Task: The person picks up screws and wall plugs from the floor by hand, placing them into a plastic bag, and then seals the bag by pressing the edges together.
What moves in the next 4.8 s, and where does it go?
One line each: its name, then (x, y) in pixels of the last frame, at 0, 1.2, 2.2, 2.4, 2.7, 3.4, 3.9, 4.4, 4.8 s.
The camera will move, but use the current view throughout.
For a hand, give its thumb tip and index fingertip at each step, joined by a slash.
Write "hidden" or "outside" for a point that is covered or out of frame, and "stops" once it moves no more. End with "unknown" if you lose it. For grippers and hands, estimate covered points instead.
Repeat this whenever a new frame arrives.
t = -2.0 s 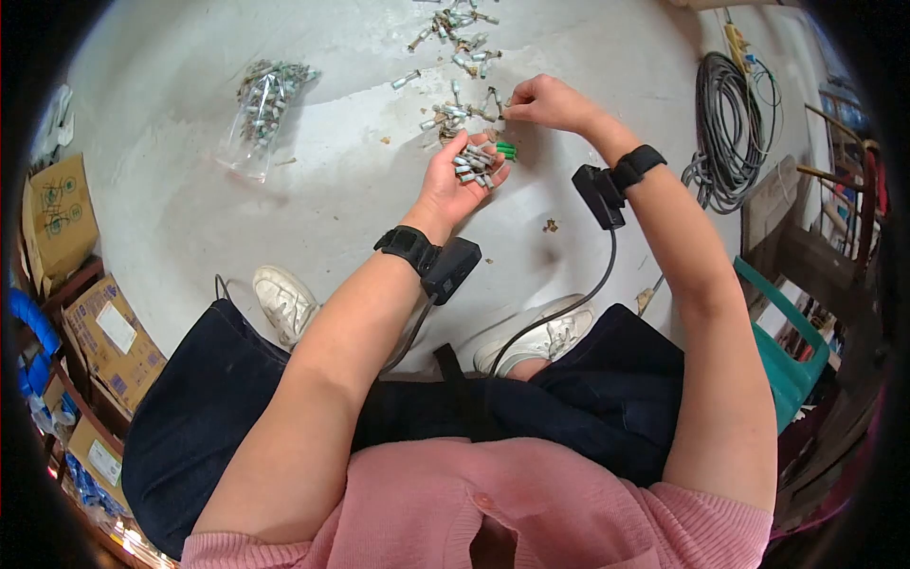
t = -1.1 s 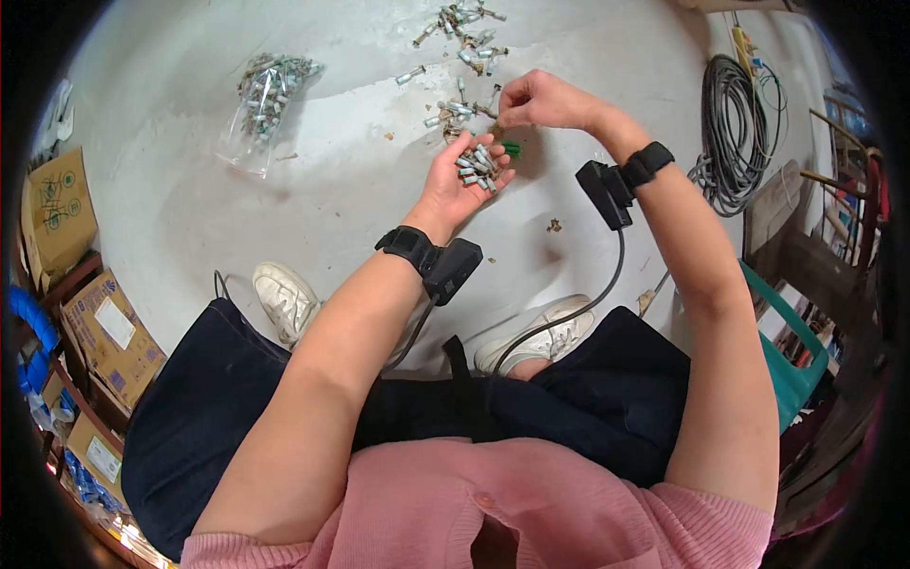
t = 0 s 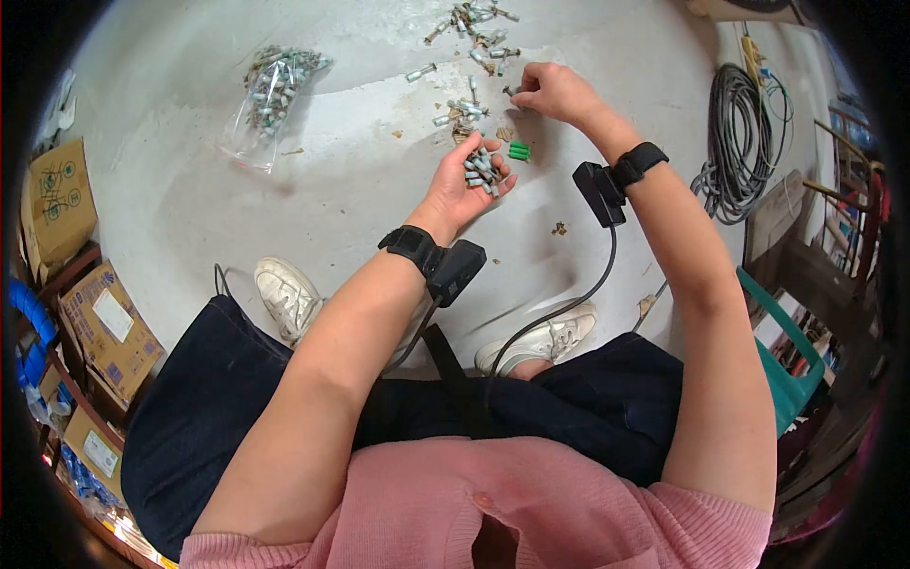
clear plastic bag of screws: (273, 100) (273, 100) (273, 100) (273, 100) (263, 82) (253, 85) (244, 79) (251, 81) (255, 111)
handful of metal screws: (482, 171) (476, 171) (103, 143) (170, 209) (197, 183) (216, 109) hidden hidden hidden
left hand: (477, 132)/(495, 145) (468, 135)/(488, 148) (96, 97)/(117, 95) (158, 177)/(177, 173) (186, 157)/(209, 148) (186, 95)/(219, 82) (178, 90)/(182, 82) (189, 88)/(196, 80) (160, 74)/(168, 70)
right hand: (517, 100)/(526, 91) (507, 94)/(513, 99) (234, 173)/(227, 125) (242, 165)/(240, 144) (232, 131)/(243, 125) (219, 93)/(235, 87) (209, 55)/(216, 50) (239, 48)/(242, 27) outside

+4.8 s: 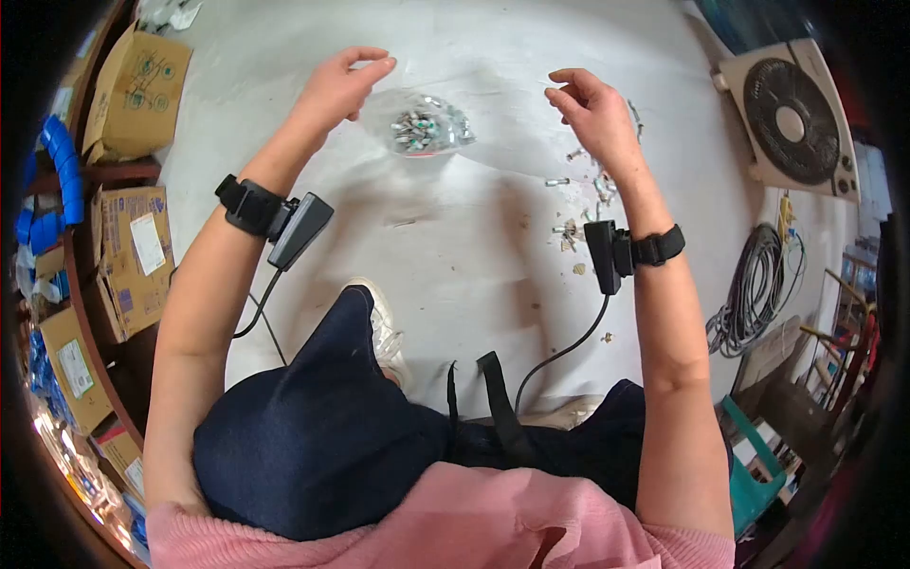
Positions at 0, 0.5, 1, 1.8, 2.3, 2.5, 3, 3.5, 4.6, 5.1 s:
handful of metal screws: hidden hidden hidden (555, 256) (542, 244) (545, 242) (529, 222) (536, 228) (542, 230) (562, 230)
left hand: (395, 63)/(386, 60) (579, 211)/(571, 208) (570, 241)/(572, 231) (556, 233)/(564, 247) (548, 210)/(560, 218) (552, 210)/(567, 215) (532, 195)/(544, 205) (530, 195)/(549, 203) (549, 207)/(557, 206) (566, 207)/(577, 211)
right hand: (550, 92)/(556, 80) (637, 232)/(630, 221) (604, 252)/(604, 246) (593, 252)/(593, 242) (602, 239)/(603, 237) (593, 247)/(590, 249) (596, 227)/(596, 217) (594, 224)/(593, 218) (603, 245)/(601, 239) (609, 223)/(605, 221)

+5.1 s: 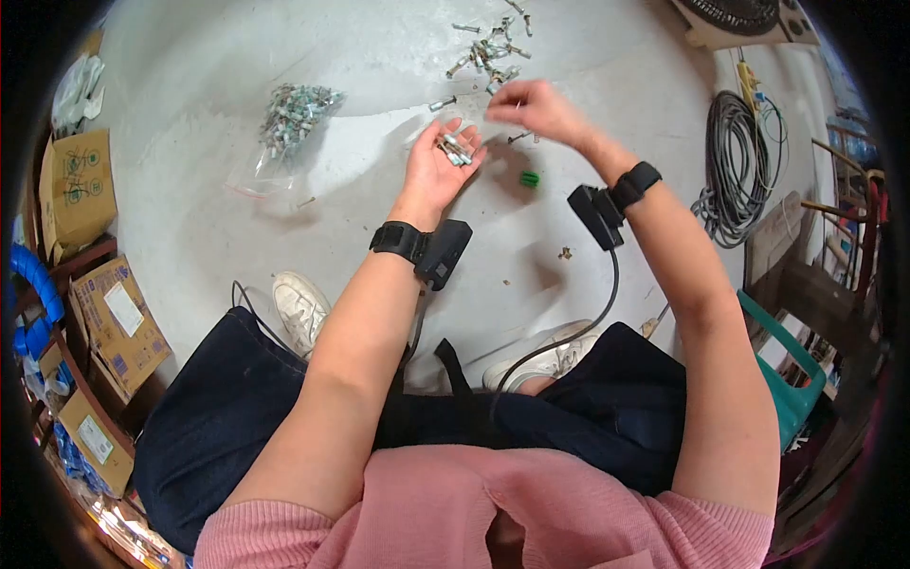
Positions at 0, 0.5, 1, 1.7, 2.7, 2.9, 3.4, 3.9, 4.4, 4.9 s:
handful of metal screws: (454, 149) (443, 160) (422, 166) (403, 151) (419, 142) (416, 148) (440, 148) (395, 149) (425, 148) (427, 148)
silver screw with sleeve: (442, 104) (442, 104) (442, 104) (419, 128) hidden hidden hidden hidden hidden hidden
left hand: (448, 123)/(465, 124) (429, 120)/(446, 134) (412, 128)/(426, 150) (384, 122)/(404, 128) (403, 113)/(417, 123) (404, 115)/(419, 127) (428, 115)/(445, 124) (379, 108)/(392, 122) (410, 115)/(429, 121) (406, 110)/(424, 124)
right hand: (498, 122)/(498, 122) (528, 138)/(525, 131) (478, 118)/(477, 110) (424, 122)/(426, 117) (460, 106)/(474, 99) (518, 105)/(528, 97) (490, 126)/(488, 118) (487, 146)/(485, 141) (452, 144)/(451, 137) (529, 85)/(523, 80)

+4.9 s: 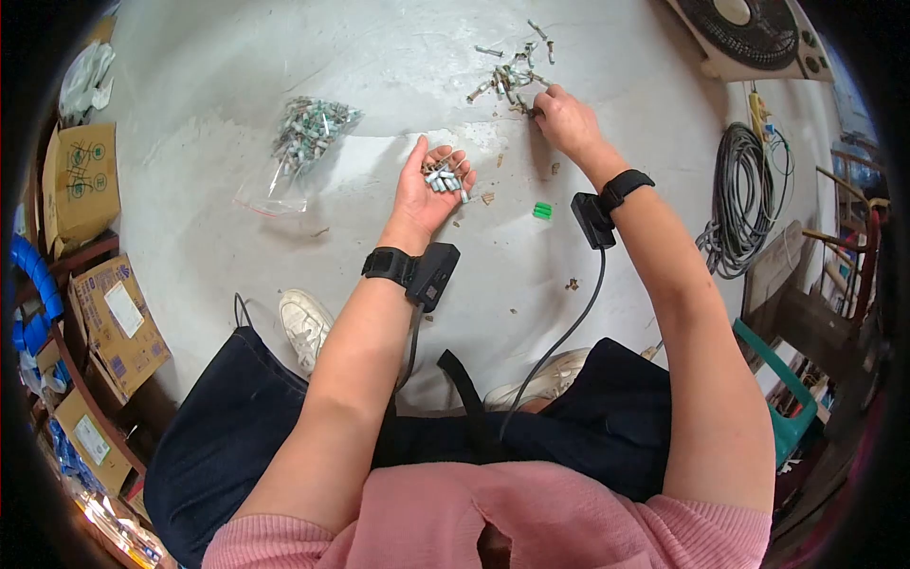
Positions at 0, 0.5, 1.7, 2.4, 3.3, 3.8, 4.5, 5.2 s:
handful of metal screws: (445, 178) (454, 171) (434, 169) (448, 167) (468, 178) (484, 178) (480, 138) (214, 248)
left hand: (426, 136)/(444, 152) (441, 133)/(462, 143) (419, 137)/(433, 149) (435, 135)/(450, 139) (458, 143)/(470, 156) (470, 144)/(491, 153) (466, 109)/(486, 113) (198, 208)/(215, 212)
right hand: (549, 116)/(543, 109) (488, 142)/(499, 140) (509, 111)/(503, 101) (506, 171)/(521, 167) (572, 139)/(566, 128) (567, 147)/(565, 140) (521, 78)/(523, 79) (279, 209)/(277, 182)

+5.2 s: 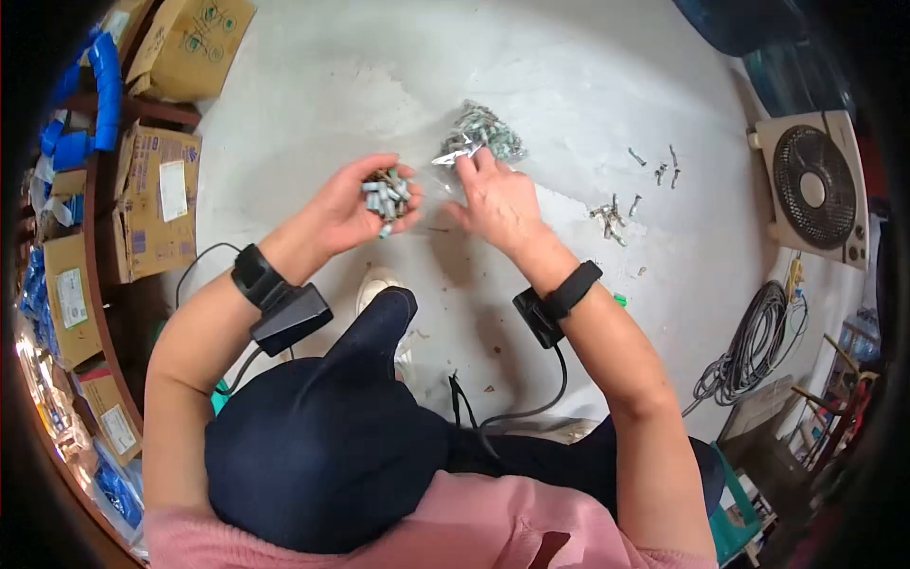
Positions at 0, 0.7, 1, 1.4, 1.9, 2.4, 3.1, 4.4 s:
clear plastic bag of screws: (476, 139) (477, 139) (475, 140) (492, 115) (489, 126) (488, 117) (488, 128) (488, 128)
handful of metal screws: (387, 196) (456, 163) hidden hidden hidden hidden hidden hidden
left hand: (392, 150)/(409, 166) (450, 136)/(467, 143) (451, 153)/(452, 136) (459, 93)/(439, 102) (447, 107)/(441, 128) (459, 115)/(447, 140) (621, 245)/(607, 249) unknown
right hand: (456, 199)/(468, 175) (485, 162)/(499, 167) (492, 143)/(503, 150) (544, 84)/(537, 79) (548, 103)/(538, 96) (584, 118)/(578, 107) (619, 250)/(623, 241) unknown

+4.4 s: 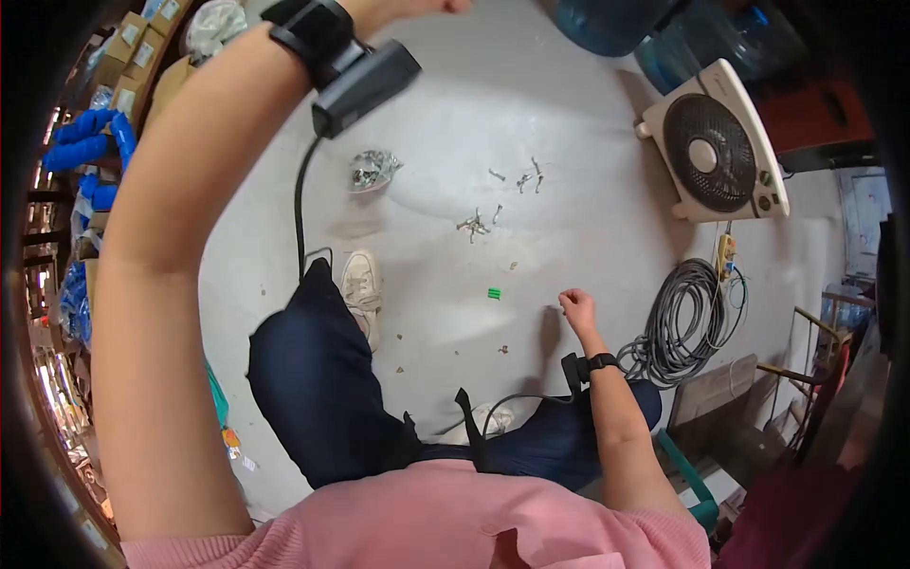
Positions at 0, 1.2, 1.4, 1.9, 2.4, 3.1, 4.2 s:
handful of metal screws: hidden (440, 161) (428, 208) (427, 232) (418, 231) (413, 240) (409, 251)

